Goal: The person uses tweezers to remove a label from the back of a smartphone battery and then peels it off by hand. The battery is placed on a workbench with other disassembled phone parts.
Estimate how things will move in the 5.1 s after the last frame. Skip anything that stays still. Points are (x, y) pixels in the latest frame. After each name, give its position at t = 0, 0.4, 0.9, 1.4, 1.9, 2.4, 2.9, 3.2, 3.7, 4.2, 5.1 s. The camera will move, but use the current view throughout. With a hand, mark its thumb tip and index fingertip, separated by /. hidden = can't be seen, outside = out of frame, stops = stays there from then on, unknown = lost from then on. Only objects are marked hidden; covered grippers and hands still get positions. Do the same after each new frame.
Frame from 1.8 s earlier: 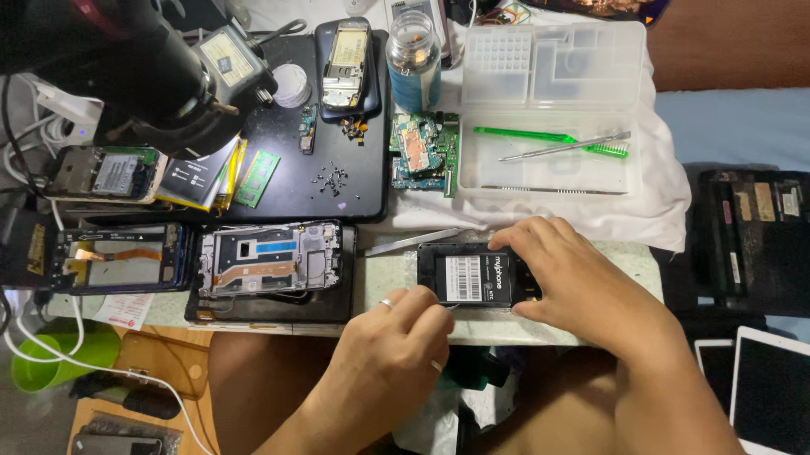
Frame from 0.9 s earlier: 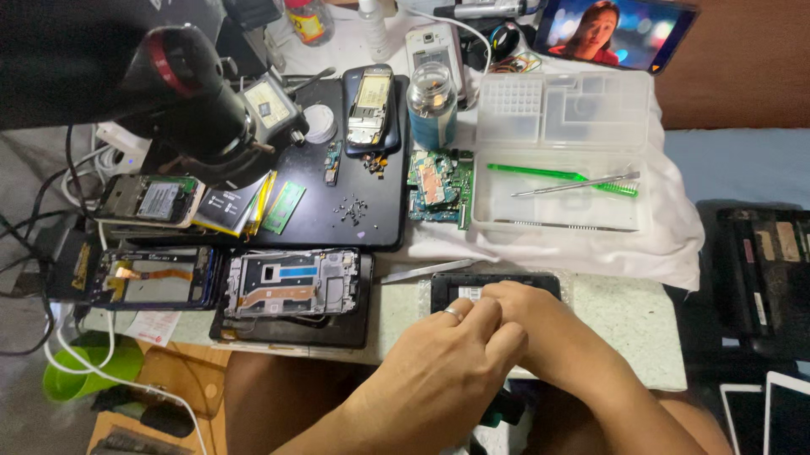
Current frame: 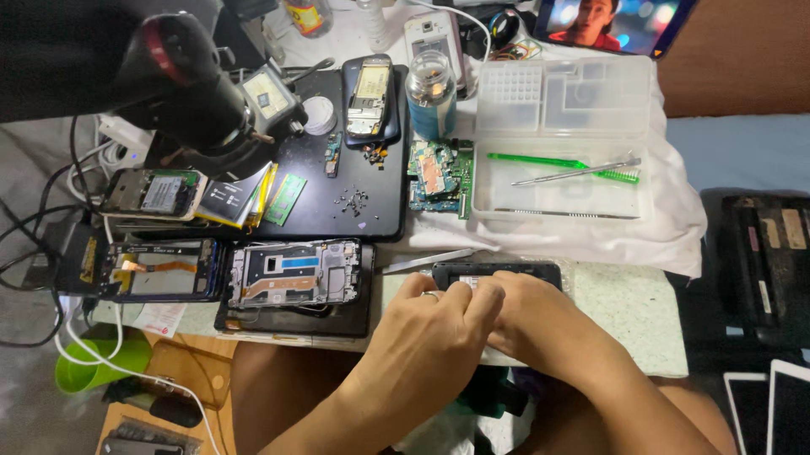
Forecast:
black myphone smartphone: (496, 278) (492, 279) (490, 282) (487, 281) (429, 298) (429, 298) (429, 298) (474, 297) (480, 295) (488, 298) (493, 312)
small silver screwdriver: hidden hidden hidden hidden hidden hidden hidden hidden (405, 333) (437, 310) hidden
left hand: (476, 331)/(485, 307) (466, 338)/(480, 316) (460, 333)/(464, 321) (471, 317)/(457, 319) (416, 305)/(397, 315) (404, 328)/(398, 332) (411, 308)/(398, 318) (410, 305)/(403, 313) (407, 302)/(403, 307) (451, 278)/(444, 279) (475, 284)/(484, 263)
right hand: (477, 330)/(482, 311) (475, 335)/(476, 313) (476, 334)/(478, 316) (475, 333)/(480, 317) (456, 303)/(464, 289) (341, 196)/(350, 194) (508, 312)/(516, 264) (516, 343)/(511, 261) (517, 342)/(508, 261) (521, 346)/(505, 265) (517, 356)/(501, 274)

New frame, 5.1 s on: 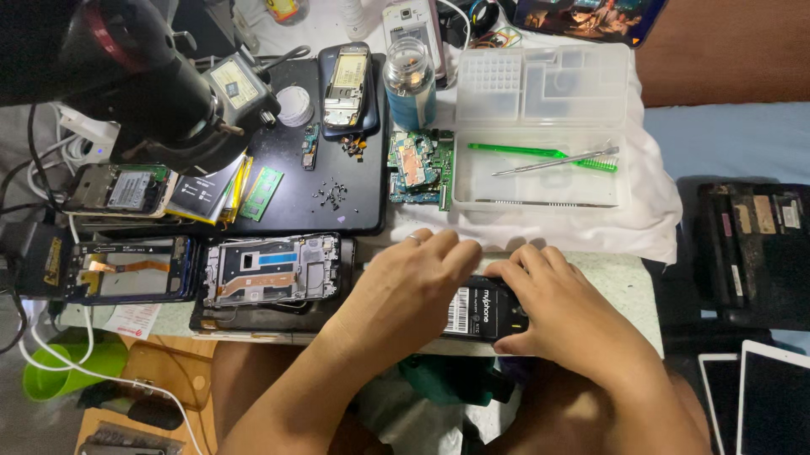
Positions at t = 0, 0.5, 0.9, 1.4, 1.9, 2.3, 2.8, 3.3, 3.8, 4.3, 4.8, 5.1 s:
black myphone smartphone: (473, 308) (465, 308) (464, 322) (457, 322) (451, 324) (451, 316) (451, 317) (452, 324) (449, 333) (442, 331) (449, 323) (459, 318)
left hand: (457, 279)/(466, 257) (446, 281)/(453, 258) (462, 274)/(460, 256) (446, 279)/(459, 254) (450, 279)/(454, 258) (457, 260)/(440, 262) (437, 293)/(432, 287) (433, 303)/(437, 286) (429, 312)/(432, 304) (424, 310)/(425, 303) (429, 301)/(424, 296) (445, 284)/(430, 286)
right hand: (501, 349)/(485, 266) (481, 345)/(479, 259) (456, 289)/(461, 271) (458, 290)/(458, 270) (455, 289)/(458, 271) (454, 288)/(459, 272) (447, 282)/(457, 276) (452, 286)/(462, 278) (458, 304)/(458, 277) (453, 302)/(455, 275) (455, 281)/(458, 271) (471, 273)/(467, 261)

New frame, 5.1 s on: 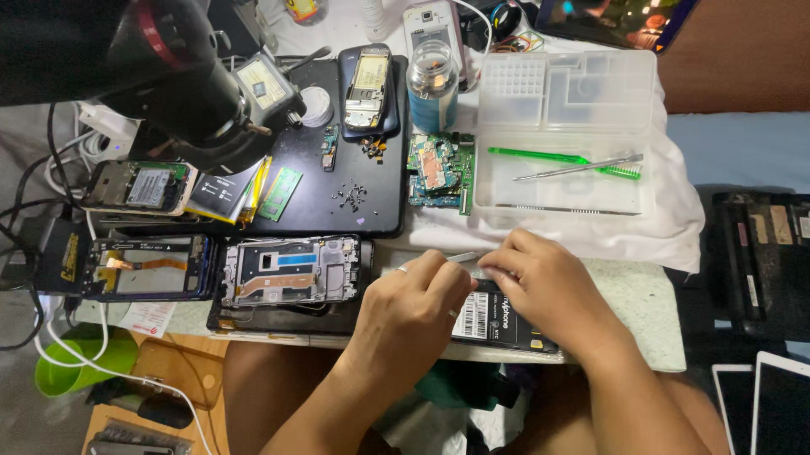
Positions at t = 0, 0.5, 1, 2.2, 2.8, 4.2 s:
left hand: (470, 285)/(456, 286) (476, 285)/(464, 283) (478, 280)/(467, 281) (479, 279)/(482, 268) (472, 275)/(479, 256) (451, 298)/(446, 293)
right hand: (491, 275)/(486, 263) (482, 288)/(479, 276) (484, 290)/(481, 278) (485, 294)/(485, 279) (484, 293)/(484, 277) (462, 270)/(469, 262)

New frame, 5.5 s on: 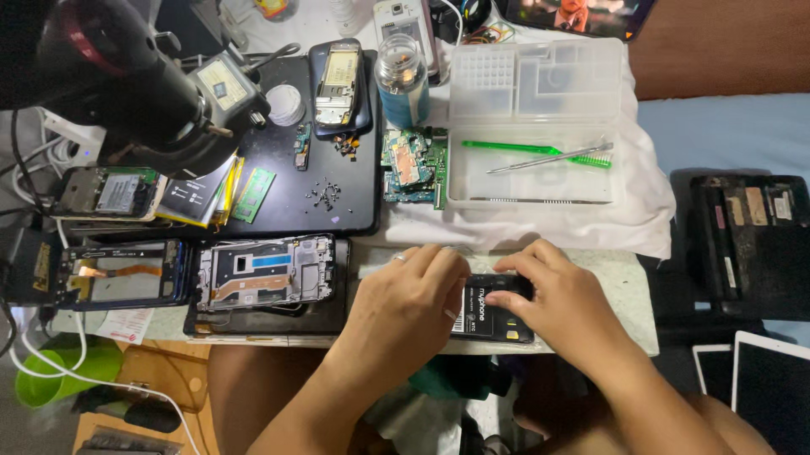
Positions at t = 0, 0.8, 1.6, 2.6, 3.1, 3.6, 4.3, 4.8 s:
black myphone smartphone: (476, 307) (462, 312) (469, 314) (467, 316) (468, 319) (474, 325) (473, 324) (460, 316)
small silver screwdriver: (449, 315) (442, 306) hidden hidden hidden hidden hidden (450, 292)
left hand: (454, 284)/(454, 275) (442, 278)/(446, 263) (455, 291)/(466, 266) (456, 280)/(464, 254) (469, 270)/(466, 250) (471, 288)/(480, 257) (470, 281)/(467, 261) (467, 264)/(450, 257)
right hand: (488, 303)/(499, 270) (462, 297)/(474, 270) (462, 296)/(465, 272) (463, 300)/(466, 270) (462, 302)/(465, 273) (468, 299)/(468, 268) (468, 297)/(470, 272) (464, 288)/(470, 274)

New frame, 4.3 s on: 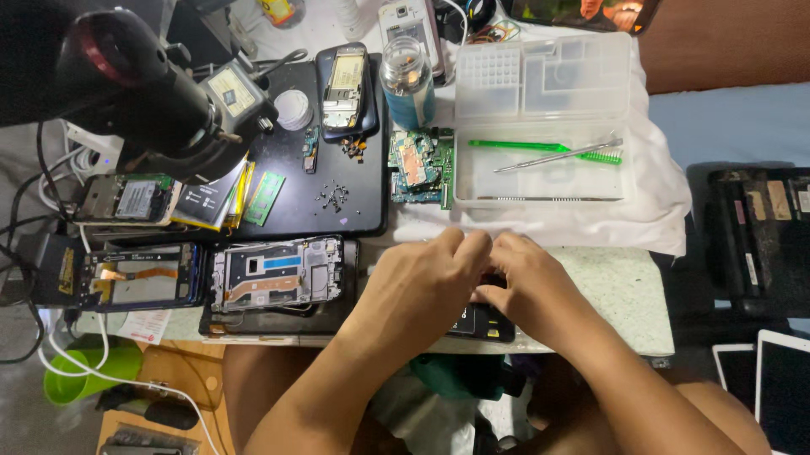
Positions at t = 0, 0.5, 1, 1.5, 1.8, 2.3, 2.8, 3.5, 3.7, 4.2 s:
black myphone smartphone: (478, 318) (466, 311) (456, 305) (437, 314) (437, 314) (438, 303) (443, 290) (435, 276) stops
small silver screwdriver: hidden (455, 286) hidden hidden hidden hidden (410, 323) (410, 356) (426, 354) (449, 351)
left hand: (475, 276)/(472, 256) (472, 259)/(455, 251) (432, 284)/(426, 278) (419, 308)/(411, 310) (416, 307)/(405, 307) (416, 312)/(409, 314) (408, 301)/(404, 300) (426, 320)/(410, 327) (439, 323)/(429, 328) (459, 324)/(447, 329)
right hand: (475, 293)/(477, 269) (472, 284)/(478, 271) (466, 267)/(468, 257) (344, 201)/(346, 194) (396, 170)/(396, 159) (495, 354)/(484, 265) (495, 327)/(482, 252) (490, 315)/(482, 239) (490, 315)/(481, 239) (494, 319)/(477, 243)

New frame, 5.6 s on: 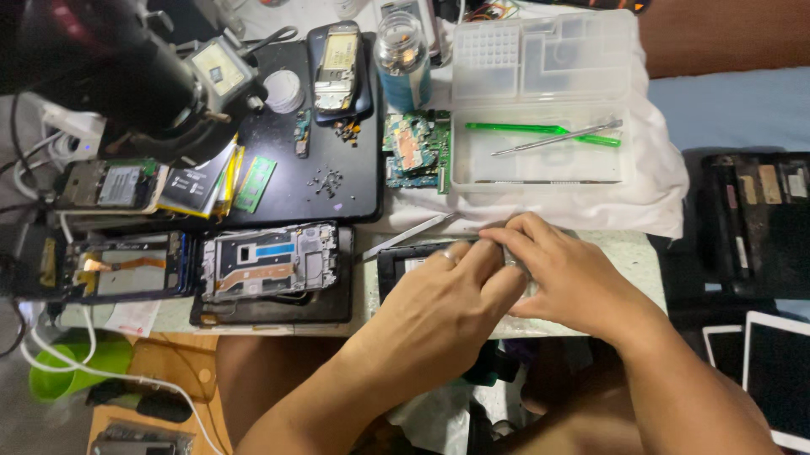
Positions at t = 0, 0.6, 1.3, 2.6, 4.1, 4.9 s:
black myphone smartphone: (424, 263) (443, 264) (446, 271) (451, 271) (445, 271) (446, 266)
left hand: (493, 304)/(497, 284) (501, 320)/(503, 298) (521, 341)/(522, 314) (471, 309)/(467, 288) (453, 324)/(471, 299) (476, 315)/(494, 286)
right hand: (509, 306)/(485, 229) (503, 302)/(501, 281) (504, 312)/(503, 293) (497, 309)/(498, 296) (493, 313)/(472, 300) (495, 309)/(490, 292)

